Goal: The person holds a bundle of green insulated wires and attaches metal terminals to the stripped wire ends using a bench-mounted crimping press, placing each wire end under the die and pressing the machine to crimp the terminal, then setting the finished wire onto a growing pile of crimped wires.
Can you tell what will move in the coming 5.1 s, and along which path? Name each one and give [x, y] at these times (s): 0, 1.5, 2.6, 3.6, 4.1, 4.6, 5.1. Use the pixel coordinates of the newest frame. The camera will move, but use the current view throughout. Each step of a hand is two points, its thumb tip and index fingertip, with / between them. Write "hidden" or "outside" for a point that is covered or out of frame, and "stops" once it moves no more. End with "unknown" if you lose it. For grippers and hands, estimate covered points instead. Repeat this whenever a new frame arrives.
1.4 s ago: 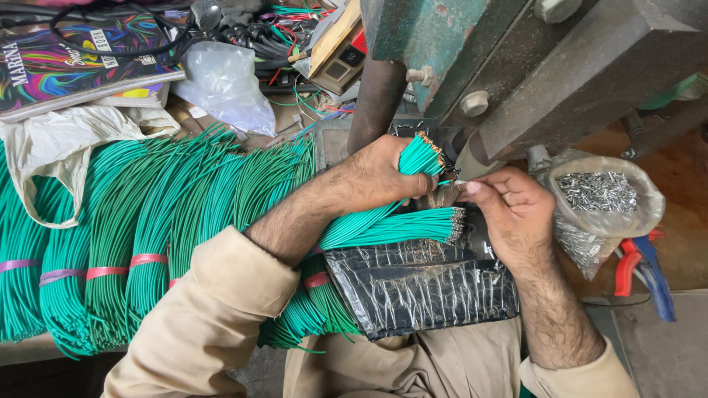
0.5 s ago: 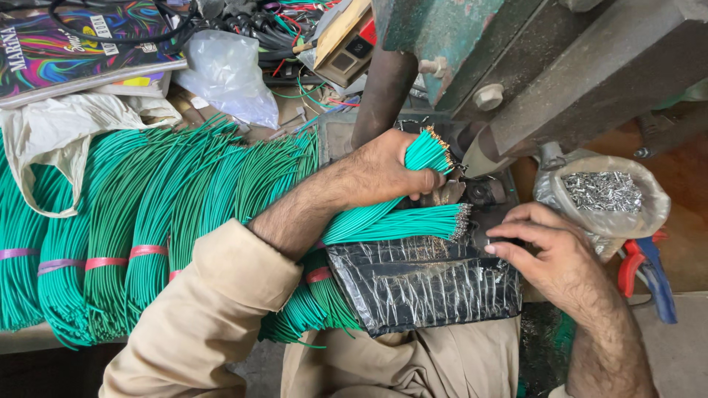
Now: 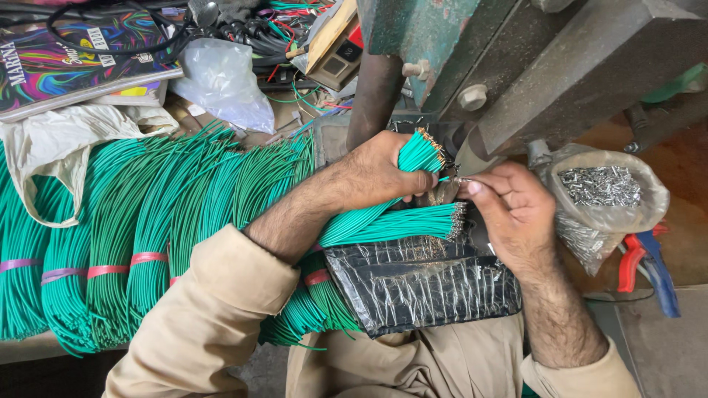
right hand: [478, 187]/[477, 181] [477, 188]/[477, 181] [507, 262]/[497, 250] [465, 188]/[467, 181] [490, 224]/[484, 212] [484, 192]/[481, 183] [463, 184]/[464, 177]

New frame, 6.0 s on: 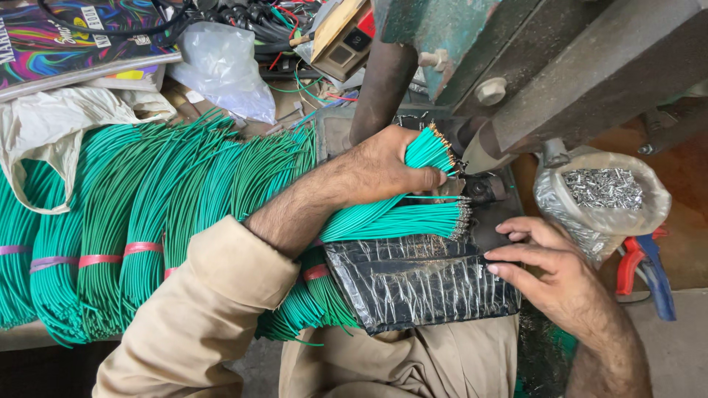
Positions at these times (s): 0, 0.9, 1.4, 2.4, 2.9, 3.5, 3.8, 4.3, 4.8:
right hand: [497, 263]/[492, 250] [468, 185]/[470, 177] [494, 221]/[489, 208] [469, 183]/[469, 177] [480, 212]/[476, 200] [488, 202]/[483, 192] [470, 183]/[470, 176] [465, 186]/[465, 177] [588, 186]/[598, 169]

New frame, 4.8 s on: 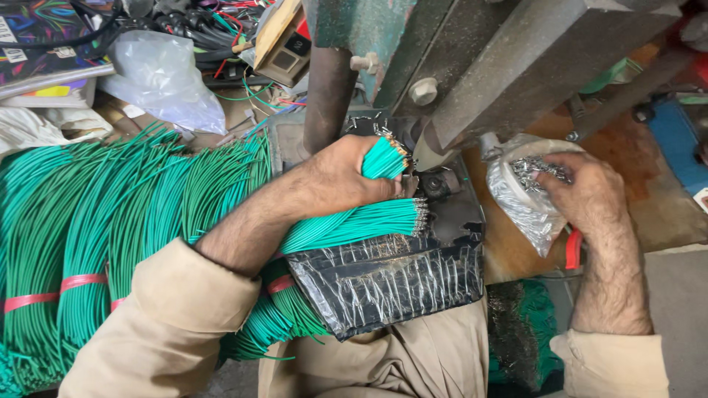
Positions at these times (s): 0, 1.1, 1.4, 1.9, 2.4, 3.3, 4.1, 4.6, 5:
handful of small metal terminals: [550, 174] [450, 251] [448, 243] stops
right hand: [535, 173]/[543, 156] [456, 254]/[445, 245] [457, 243]/[448, 235] [466, 244]/[459, 238] [482, 208]/[476, 200] [423, 181]/[423, 174] [469, 212]/[456, 200] [465, 221]/[463, 211] [479, 203]/[475, 194]

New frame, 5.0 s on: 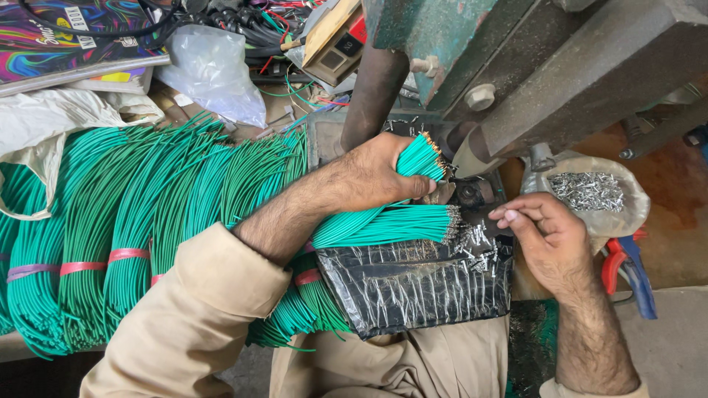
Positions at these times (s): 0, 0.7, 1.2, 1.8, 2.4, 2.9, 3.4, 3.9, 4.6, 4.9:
right hand: [509, 216]/[506, 206] [457, 188]/[457, 179] [467, 202]/[465, 189] [490, 224]/[490, 212] [460, 185]/[459, 179] [456, 189]/[455, 182] [477, 230]/[476, 219] [471, 186]/[472, 181] [458, 192]/[456, 181] [479, 222]/[482, 211]

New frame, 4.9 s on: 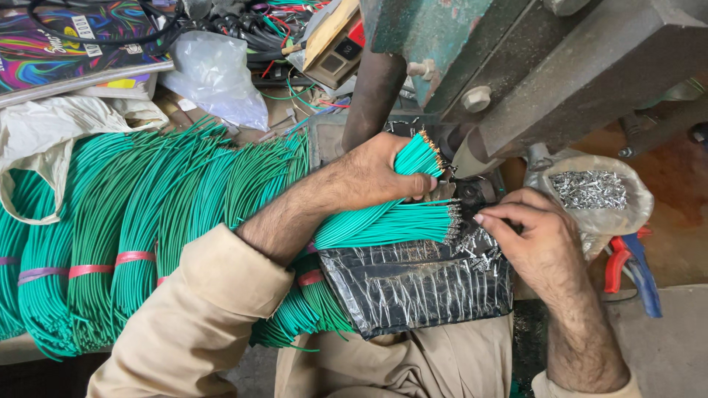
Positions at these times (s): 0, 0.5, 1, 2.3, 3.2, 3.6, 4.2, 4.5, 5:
right hand: [482, 221]/[484, 211] [494, 193]/[491, 184] [459, 185]/[457, 177] [484, 192]/[481, 181] [479, 213]/[475, 199] [491, 207]/[488, 204] [458, 187]/[458, 179] [456, 188]/[458, 183] [492, 225]/[481, 214]

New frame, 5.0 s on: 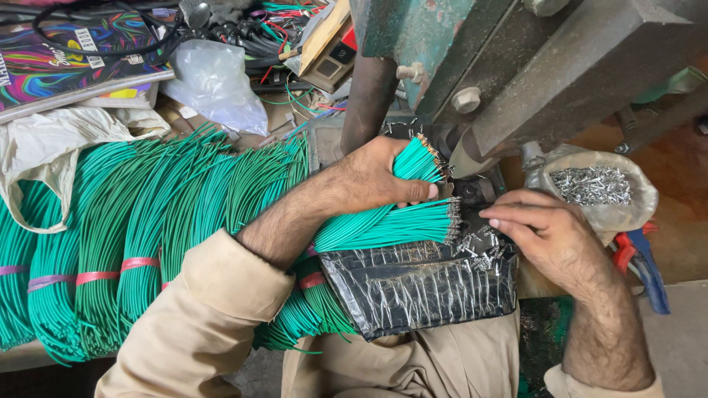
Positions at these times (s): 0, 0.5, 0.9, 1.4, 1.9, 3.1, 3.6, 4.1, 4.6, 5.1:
left hand: [434, 195]/[426, 185] [431, 192]/[424, 186] [424, 187]/[423, 182] [423, 187]/[423, 181] [434, 192]/[428, 185] [423, 186]/[422, 182] [434, 193]/[428, 189] [425, 188]/[425, 183] [422, 187]/[423, 181] [433, 187]/[430, 184]
right hand: [495, 224]/[483, 213] [498, 216]/[492, 201] [470, 188]/[470, 181] [456, 186]/[456, 182] [490, 233]/[483, 219] [456, 187]/[457, 183] [490, 229]/[485, 216] [471, 187]/[470, 182] [457, 187]/[459, 184] [485, 242]/[473, 231]

